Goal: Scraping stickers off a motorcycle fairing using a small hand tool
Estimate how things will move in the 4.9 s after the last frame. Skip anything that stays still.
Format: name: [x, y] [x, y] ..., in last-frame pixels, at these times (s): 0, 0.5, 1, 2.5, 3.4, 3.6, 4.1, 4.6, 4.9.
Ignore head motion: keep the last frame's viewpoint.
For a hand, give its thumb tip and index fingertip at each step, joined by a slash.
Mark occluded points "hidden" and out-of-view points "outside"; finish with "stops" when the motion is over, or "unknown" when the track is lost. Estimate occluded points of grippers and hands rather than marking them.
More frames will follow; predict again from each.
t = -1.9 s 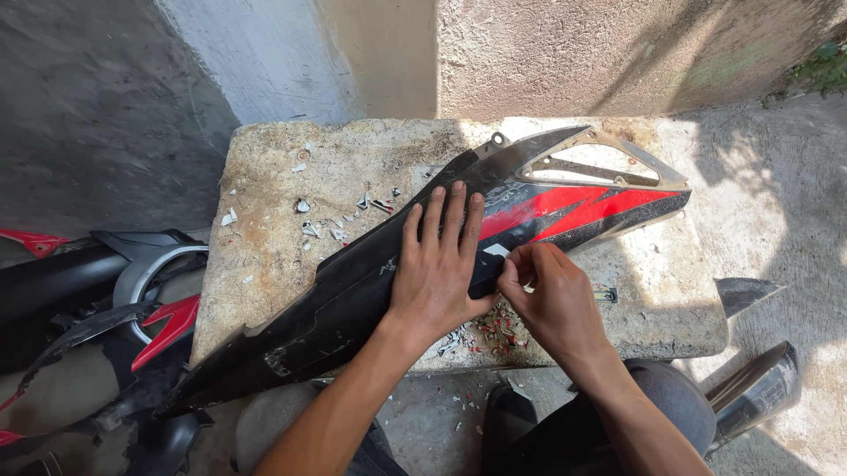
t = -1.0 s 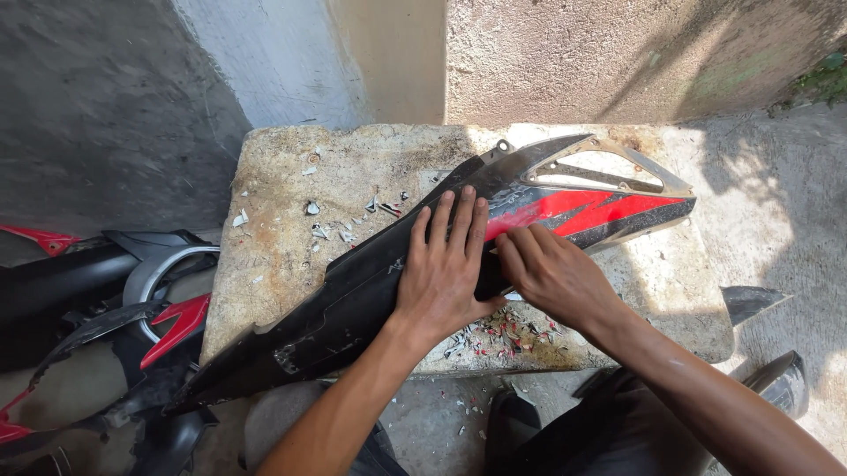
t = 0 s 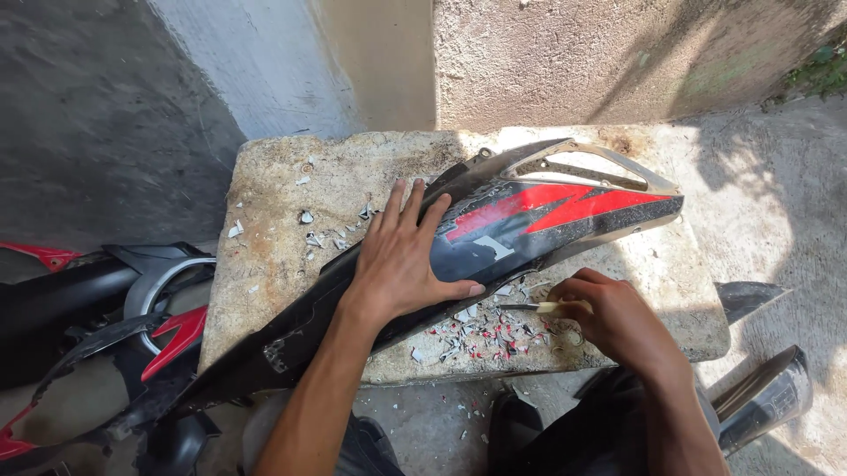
yellow utility knife: [553, 308] [564, 285] [521, 290] [514, 300] [508, 307] [506, 307] [502, 307] [519, 301] [553, 323]
left hand: [479, 295]/[443, 197] [490, 289]/[441, 196] [501, 288]/[441, 206] [501, 288]/[438, 215] [499, 291]/[437, 220] [499, 291]/[436, 220] [502, 293]/[436, 217] [493, 298]/[437, 205] [470, 279]/[470, 209]
right hand: [557, 313]/[554, 304] [537, 299]/[548, 282] [510, 294]/[507, 272] [501, 301]/[501, 280] [495, 307]/[503, 284] [494, 308]/[503, 284] [492, 311]/[502, 284] [516, 305]/[508, 287] [552, 334]/[540, 321]

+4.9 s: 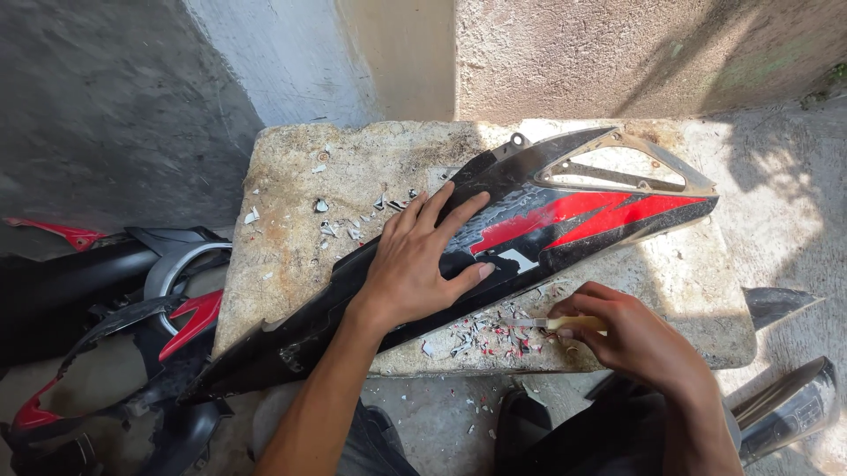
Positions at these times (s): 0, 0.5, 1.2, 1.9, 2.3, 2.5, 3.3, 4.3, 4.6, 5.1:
yellow utility knife: [569, 323] [555, 310] [601, 302] stops
left hand: [484, 275]/[486, 203] [497, 257]/[496, 248] [503, 227]/[507, 227] [468, 192]/[462, 193] [468, 205]/[462, 179] [468, 207]/[463, 181] [470, 210]/[467, 189] stops
right hand: [567, 333]/[555, 320] [546, 318]/[545, 303] [524, 210]/[533, 180] [505, 262]/[505, 245] [509, 265]/[505, 259] [513, 263]/[508, 259] [501, 263]/[507, 258] [506, 269]/[505, 267] [514, 264]/[511, 267] [516, 264]/[513, 259]

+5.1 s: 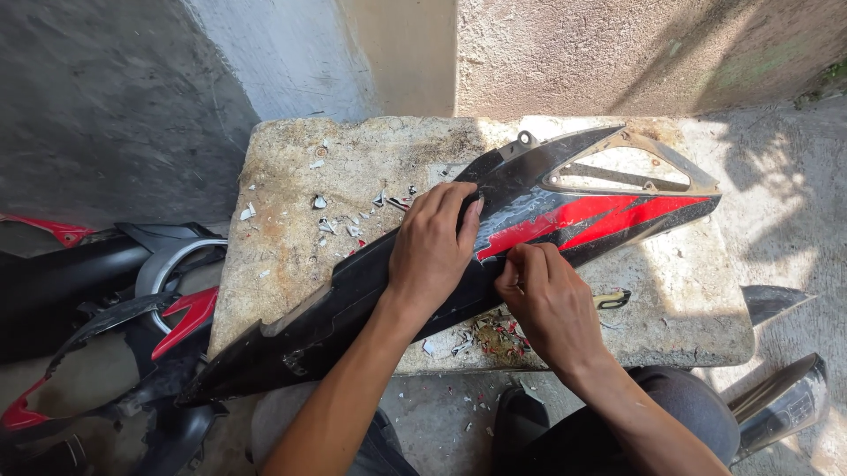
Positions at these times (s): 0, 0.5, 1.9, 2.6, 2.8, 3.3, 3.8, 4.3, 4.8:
right hand: [520, 262]/[517, 257] [508, 264]/[509, 253] [526, 245]/[526, 241] [509, 255]/[519, 257] [510, 253]/[520, 254] [514, 249]/[521, 251] [510, 260]/[508, 253] [499, 240]/[504, 245] [499, 230]/[503, 243]

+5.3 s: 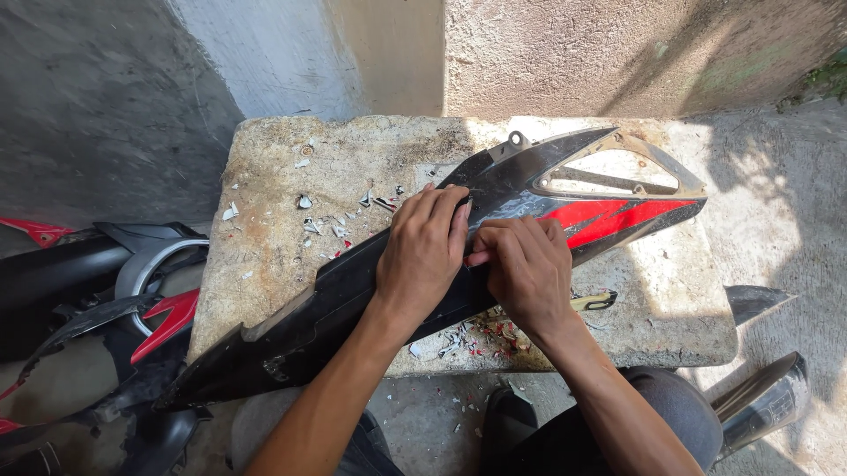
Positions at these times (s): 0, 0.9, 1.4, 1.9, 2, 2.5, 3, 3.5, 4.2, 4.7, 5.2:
yellow utility knife: [582, 303] [582, 303] [548, 311] [559, 314] [560, 304] [537, 292] [524, 306] [523, 305] stops
left hand: [465, 210]/[466, 191] [462, 204]/[464, 188] [456, 210]/[463, 196] [440, 211]/[431, 186] [450, 208]/[442, 193] [494, 303]/[436, 183] [497, 292]/[438, 184] [498, 282]/[439, 187] [495, 286]/[440, 186] stops
right hand: [472, 230]/[474, 245] [533, 221]/[534, 231] [544, 319]/[537, 315] [563, 328]/[554, 314] [570, 316]/[555, 302] [520, 303]/[523, 267] [508, 310]/[500, 288] [507, 307]/[497, 282] [504, 308]/[495, 285] stops

